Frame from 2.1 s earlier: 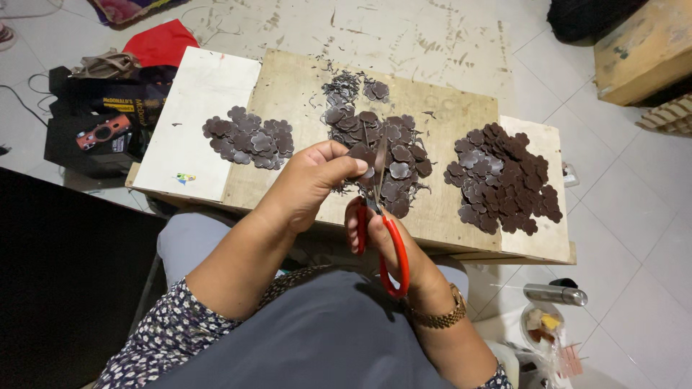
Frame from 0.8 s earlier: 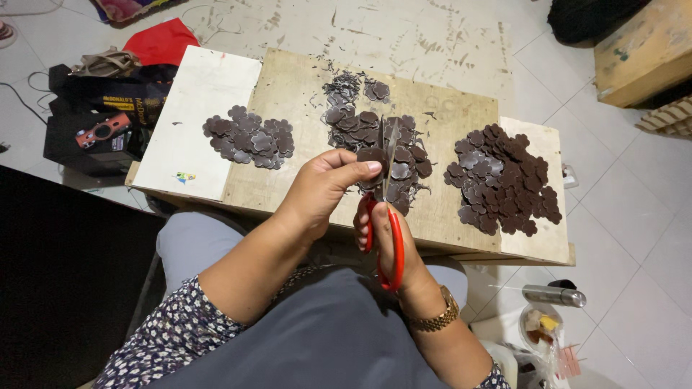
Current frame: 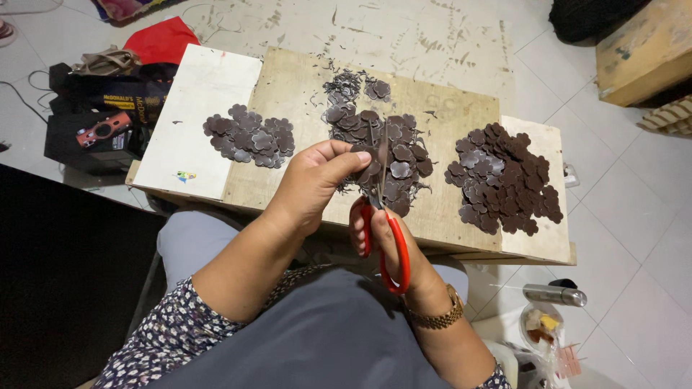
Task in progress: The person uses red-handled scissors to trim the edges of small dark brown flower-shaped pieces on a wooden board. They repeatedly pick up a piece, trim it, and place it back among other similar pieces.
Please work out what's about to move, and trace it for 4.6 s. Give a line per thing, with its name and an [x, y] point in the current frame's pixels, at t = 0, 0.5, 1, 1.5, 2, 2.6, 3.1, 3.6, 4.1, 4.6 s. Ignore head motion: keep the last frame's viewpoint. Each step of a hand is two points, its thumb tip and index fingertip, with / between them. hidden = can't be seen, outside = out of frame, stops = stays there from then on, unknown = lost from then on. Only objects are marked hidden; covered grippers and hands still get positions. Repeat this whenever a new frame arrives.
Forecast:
dark brown flower-shaped piece: [367, 159] [369, 160] [363, 155] [361, 156] [361, 155] [354, 153] [351, 150] [354, 153] [349, 151] [349, 148]
left hand: [362, 156]/[364, 156] [366, 157]/[363, 158] [360, 156]/[360, 154] [360, 155]/[358, 154] [361, 156]/[357, 156] [352, 154]/[350, 152] [352, 150]/[352, 149] [355, 155]/[355, 156] [353, 154]/[351, 153] [354, 150]/[350, 141]

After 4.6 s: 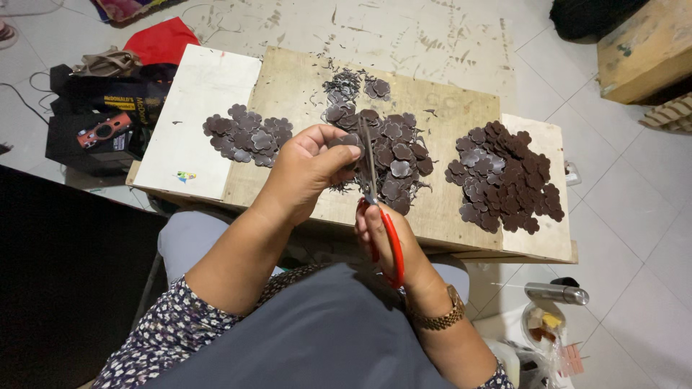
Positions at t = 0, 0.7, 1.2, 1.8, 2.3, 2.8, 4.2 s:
left hand: [352, 147]/[349, 139] [353, 156]/[345, 134] [354, 157]/[344, 137] [352, 154]/[343, 134] [358, 156]/[360, 163] [360, 158]/[362, 167] [351, 166]/[357, 168]
right hand: [372, 207]/[363, 231] [366, 213]/[355, 228] [367, 211]/[356, 229] [370, 209]/[362, 231] [372, 212]/[356, 229] [374, 213]/[355, 228] [376, 222]/[357, 239]

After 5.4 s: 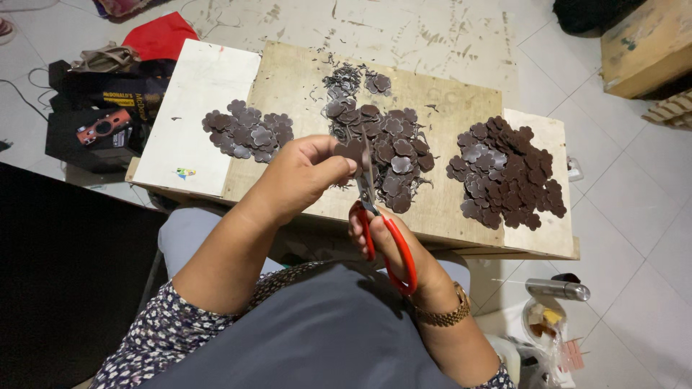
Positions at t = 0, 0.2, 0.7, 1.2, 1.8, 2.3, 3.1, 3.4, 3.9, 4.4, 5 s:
dark brown flower-shaped piece: [348, 152] [352, 152] [362, 161] [364, 164] [371, 166] [368, 167] [362, 163] [356, 162] [347, 154] [341, 147] [335, 144]
left hand: [350, 162]/[352, 165] [353, 159]/[351, 159] [359, 162]/[358, 164] [362, 167]/[360, 170] [371, 172]/[364, 176] [367, 164]/[369, 164] [360, 158]/[362, 158] [357, 157]/[358, 156] [351, 152]/[352, 156] [345, 151]/[343, 153] [338, 149]/[336, 144]
right hand: [376, 217]/[357, 234] [377, 218]/[355, 233] [384, 224]/[356, 239] [383, 213]/[358, 232] [380, 207]/[358, 223] [379, 217]/[355, 229] [377, 208]/[363, 229] [375, 209]/[365, 231] [370, 211]/[366, 234] [366, 211]/[364, 235] [371, 203]/[363, 224]

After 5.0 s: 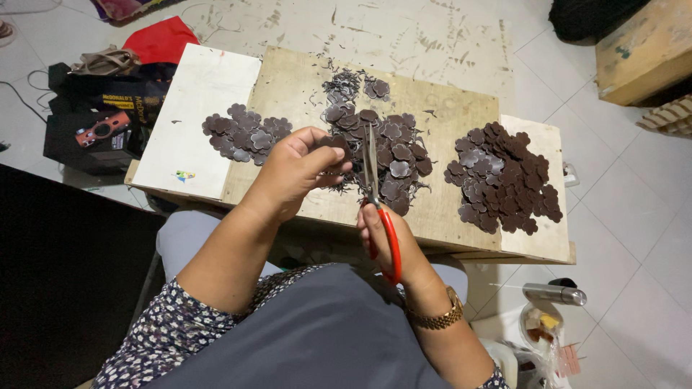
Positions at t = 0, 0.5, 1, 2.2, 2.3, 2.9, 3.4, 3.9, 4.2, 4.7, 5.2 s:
red-handled scissors: [374, 200] [365, 210] [361, 205] [367, 213] stops
dark brown flower-shaped piece: [334, 148] [343, 153] [341, 146] [343, 148] [344, 149] [349, 152] [347, 154] [341, 155] stops
left hand: [337, 153]/[336, 149] [345, 161]/[338, 145] [345, 156]/[341, 144] [346, 157]/[338, 132] [347, 158]/[338, 133] [352, 162]/[339, 138] [349, 163]/[335, 140] [344, 167]/[330, 140] stops
right hand: [370, 207]/[362, 228] [364, 220]/[351, 237] [339, 240]/[351, 225] [375, 231]/[347, 216] [375, 231]/[348, 214] [377, 232]/[353, 236] [379, 231]/[357, 245] [374, 232]/[356, 249] [372, 232]/[352, 246] [376, 227]/[355, 246] [370, 224]/[355, 245]

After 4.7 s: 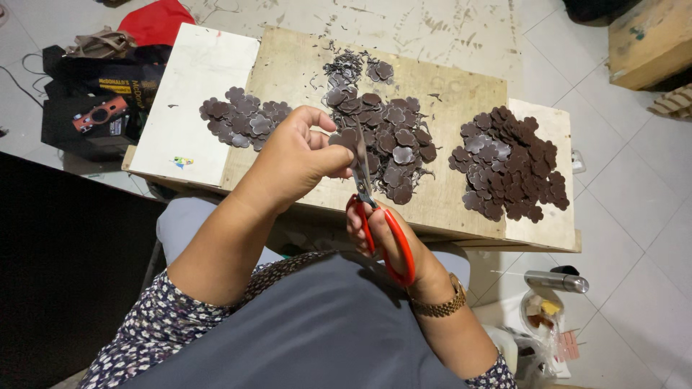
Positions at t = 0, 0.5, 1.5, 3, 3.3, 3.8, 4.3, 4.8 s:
dark brown flower-shaped piece: [344, 142] [343, 141] [348, 143] [364, 156] [362, 154] stops
left hand: [347, 151]/[334, 128] [343, 151]/[333, 127] [351, 150]/[341, 138] [367, 160]/[363, 161] [364, 160]/[360, 159] [362, 159]/[358, 159] [363, 153]/[356, 156] [360, 154]/[354, 153]
right hand: [378, 212]/[357, 231] [373, 209]/[357, 230] [373, 214]/[350, 223] [389, 216]/[359, 222] [392, 218]/[356, 216] [388, 216]/[354, 219] [380, 203]/[360, 220] [380, 200]/[364, 226]

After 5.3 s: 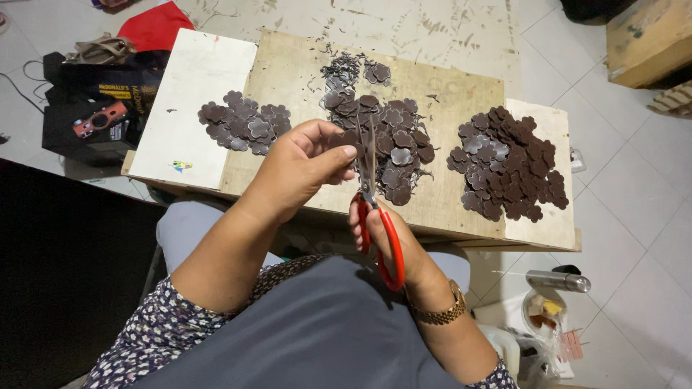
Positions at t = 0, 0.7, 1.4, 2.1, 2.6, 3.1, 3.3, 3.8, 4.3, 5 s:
dark brown flower-shaped piece: [345, 144] [340, 142] [343, 145] [339, 146] [335, 144] [340, 138] [342, 135] [339, 130] [345, 135] [349, 139]
left hand: [347, 149]/[347, 144] [345, 147]/[346, 149] [351, 150]/[347, 155] [348, 152]/[346, 153] [344, 153]/[352, 139] [340, 147]/[344, 134] [340, 145]/[339, 132] [341, 142]/[337, 129] [345, 144]/[338, 127] [349, 149]/[340, 133]
right hand: [373, 213]/[352, 222] [369, 213]/[349, 221] [368, 211]/[355, 220] [369, 212]/[360, 228] [364, 203]/[358, 214] [343, 224]/[348, 217] [342, 222]/[348, 209] [359, 225]/[345, 207] [377, 219]/[348, 214] [377, 219]/[355, 225]

